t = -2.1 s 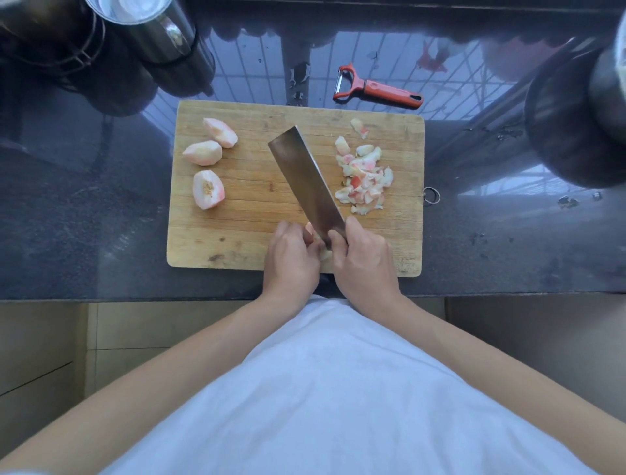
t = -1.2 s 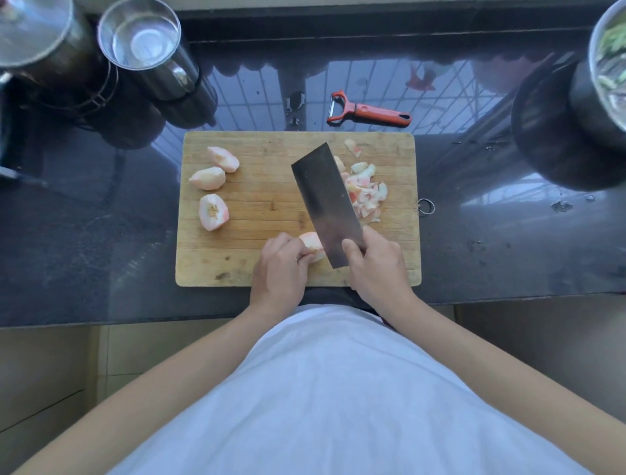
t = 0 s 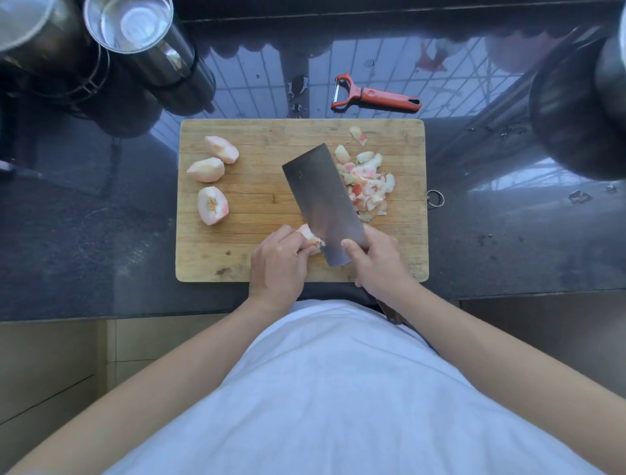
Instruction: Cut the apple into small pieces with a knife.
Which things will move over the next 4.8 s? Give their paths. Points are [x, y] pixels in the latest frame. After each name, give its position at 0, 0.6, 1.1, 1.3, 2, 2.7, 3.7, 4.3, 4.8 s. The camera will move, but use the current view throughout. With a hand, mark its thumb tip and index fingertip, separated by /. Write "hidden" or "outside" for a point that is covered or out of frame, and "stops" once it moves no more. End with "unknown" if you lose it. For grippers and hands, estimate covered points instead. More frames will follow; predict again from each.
steel cleaver with wooden handle: [327, 208] [323, 215] [316, 214] [308, 213] [310, 225] [359, 195] [346, 205] [344, 214] [337, 211]
peeled apple quarter: [310, 238] [306, 240] [300, 236] [300, 237] [298, 238] [307, 224] [314, 235] stops
left hand: [308, 250]/[302, 256] [305, 249]/[302, 252] [298, 249]/[296, 255] [297, 250]/[299, 253] [295, 247]/[297, 251] [305, 221]/[296, 221] [306, 235]/[304, 234] [305, 234]/[305, 235] [300, 243]/[301, 245]
right hand: [346, 239]/[346, 243] [348, 247]/[360, 259] [343, 245]/[358, 256] [335, 242]/[348, 248] [339, 250]/[350, 254] [381, 229]/[394, 243] [364, 231]/[360, 236] [359, 236]/[355, 240] [354, 233]/[350, 234]

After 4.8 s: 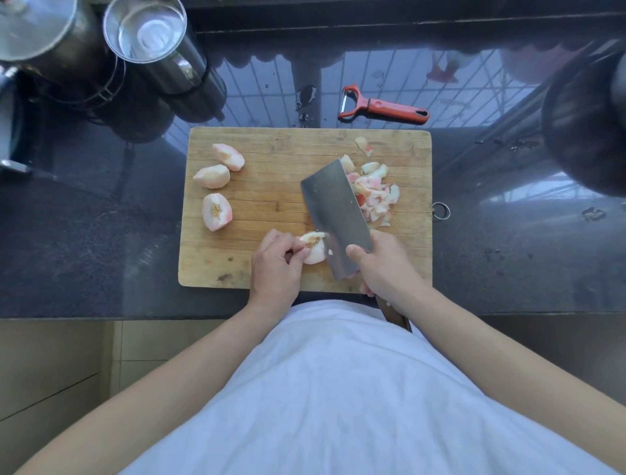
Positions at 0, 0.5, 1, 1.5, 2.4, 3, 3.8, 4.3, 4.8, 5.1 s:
steel cleaver with wooden handle: [339, 221] [340, 229] [336, 230] [330, 223] [335, 214] [323, 232] [328, 223] [330, 224] [329, 215] [330, 201]
left hand: [302, 252]/[302, 254] [300, 249]/[309, 243] [294, 251]/[300, 251] [290, 250]/[296, 253] [300, 248]/[300, 250] [299, 246]/[300, 250] [301, 254]/[298, 256] [293, 255]/[293, 262] [295, 255]/[294, 260] [305, 257]/[301, 259]
right hand: [355, 244]/[351, 244] [358, 255]/[352, 256] [362, 257]/[362, 266] [356, 248]/[361, 259] [361, 252]/[375, 265] [364, 270]/[372, 274] [352, 255]/[367, 267] [354, 253]/[364, 265] [349, 241]/[345, 245] [344, 228]/[342, 234]

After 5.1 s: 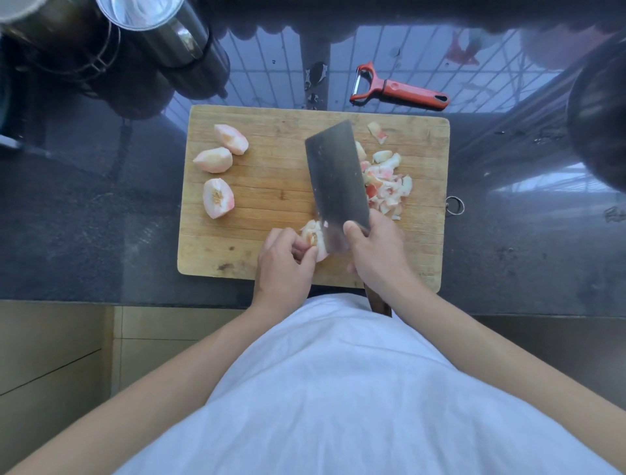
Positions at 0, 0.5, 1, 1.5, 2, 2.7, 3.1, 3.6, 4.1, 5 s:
steel cleaver with wooden handle: [339, 192] [336, 182] [321, 181] [317, 181] [319, 181] [314, 184] [326, 180] [290, 191] [292, 216] [284, 214]
small peeled apple slice: hidden hidden hidden hidden hidden [301, 243] [297, 238] [290, 239] [287, 233] [301, 238]
left hand: [310, 249]/[305, 252] [311, 243]/[303, 261] [304, 238]/[310, 258] [301, 235]/[309, 254] [300, 236]/[306, 256] [282, 242]/[290, 263] [294, 236]/[281, 236] [288, 242]/[289, 255] [285, 243]/[295, 251] [281, 244]/[299, 247]
right hand: [353, 221]/[350, 227] [346, 220]/[348, 238] [339, 225]/[348, 244] [334, 226]/[343, 242] [335, 224]/[341, 239] [331, 224]/[336, 238] [337, 221]/[342, 236] [311, 237]/[313, 251] [310, 266]/[310, 278] [302, 269]/[299, 264]

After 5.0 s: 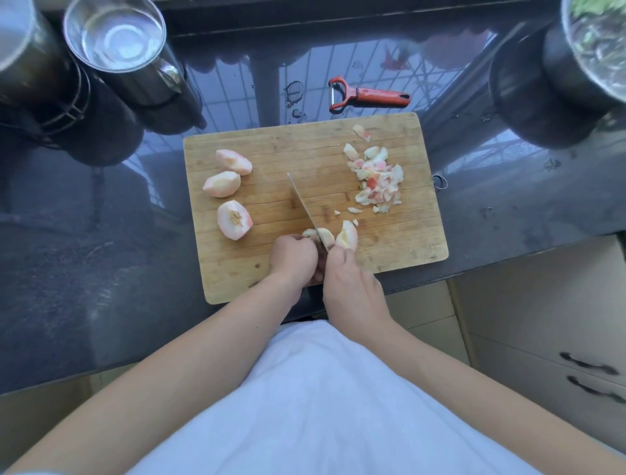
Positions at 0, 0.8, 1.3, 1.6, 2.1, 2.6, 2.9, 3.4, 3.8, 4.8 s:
steel cleaver with wooden handle: [310, 217] [317, 228] [323, 238] [310, 222] [370, 193] [431, 180] [489, 172] [445, 186] [442, 192] [403, 199]
apple core scrap: [310, 235] [312, 237] [315, 241] [317, 235] [317, 233] [319, 229] [382, 170] hidden hidden hidden
left hand: [307, 249]/[323, 247] [304, 235]/[305, 241] [306, 239]/[312, 241] [309, 235]/[308, 242] [312, 237]/[308, 234] [318, 226]/[313, 226] [385, 177]/[381, 162] [309, 228]/[310, 224] [316, 233]/[332, 231] [329, 235]/[330, 225]
right hand: [340, 263]/[334, 260] [354, 278]/[350, 261] [366, 298]/[364, 289] [352, 290]/[344, 274] [393, 235]/[392, 249] [452, 220]/[447, 231] [509, 209]/[499, 221] [468, 224]/[462, 232] [462, 228]/[454, 239] [435, 235]/[445, 247]

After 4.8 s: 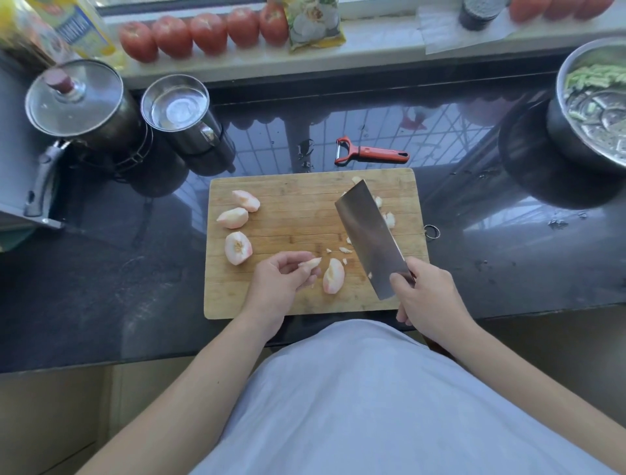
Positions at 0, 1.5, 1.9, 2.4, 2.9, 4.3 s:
steel cleaver with wooden handle: [375, 242] [372, 244] [388, 242] [386, 212] [391, 207] [410, 197]
small peeled apple slice: [310, 264] [302, 279] [318, 266] [341, 248] [353, 246] [351, 253]
tiny white apple bit: hidden hidden [309, 262] [298, 261] [287, 261] [287, 261]
left hand: [310, 268]/[311, 260] [299, 276]/[303, 277] [298, 257]/[311, 258] [334, 254]/[332, 246] [355, 246]/[349, 247] [351, 239]/[357, 235]
right hand: [402, 278]/[410, 290] [402, 281]/[409, 292] [412, 279]/[416, 289] [400, 246]/[387, 246] [404, 237]/[390, 236] [420, 226]/[407, 226]

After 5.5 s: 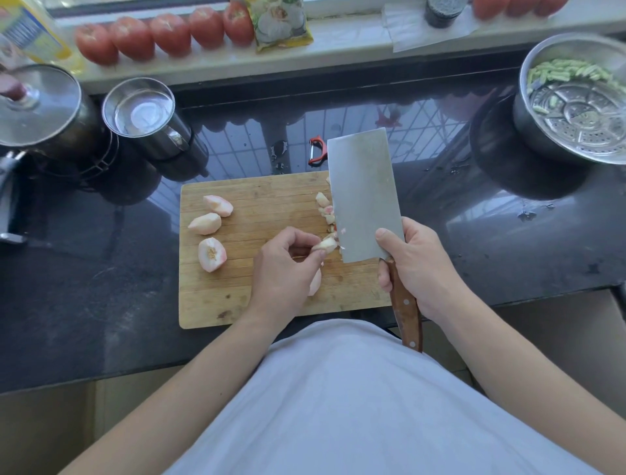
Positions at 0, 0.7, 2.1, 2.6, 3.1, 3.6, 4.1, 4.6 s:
left hand: [324, 251]/[319, 247] [328, 252]/[323, 251] [334, 252]/[329, 252] [333, 252]/[326, 252] [337, 248]/[329, 251] [337, 246]/[329, 249] [335, 246]/[327, 251] [339, 251]/[330, 253]

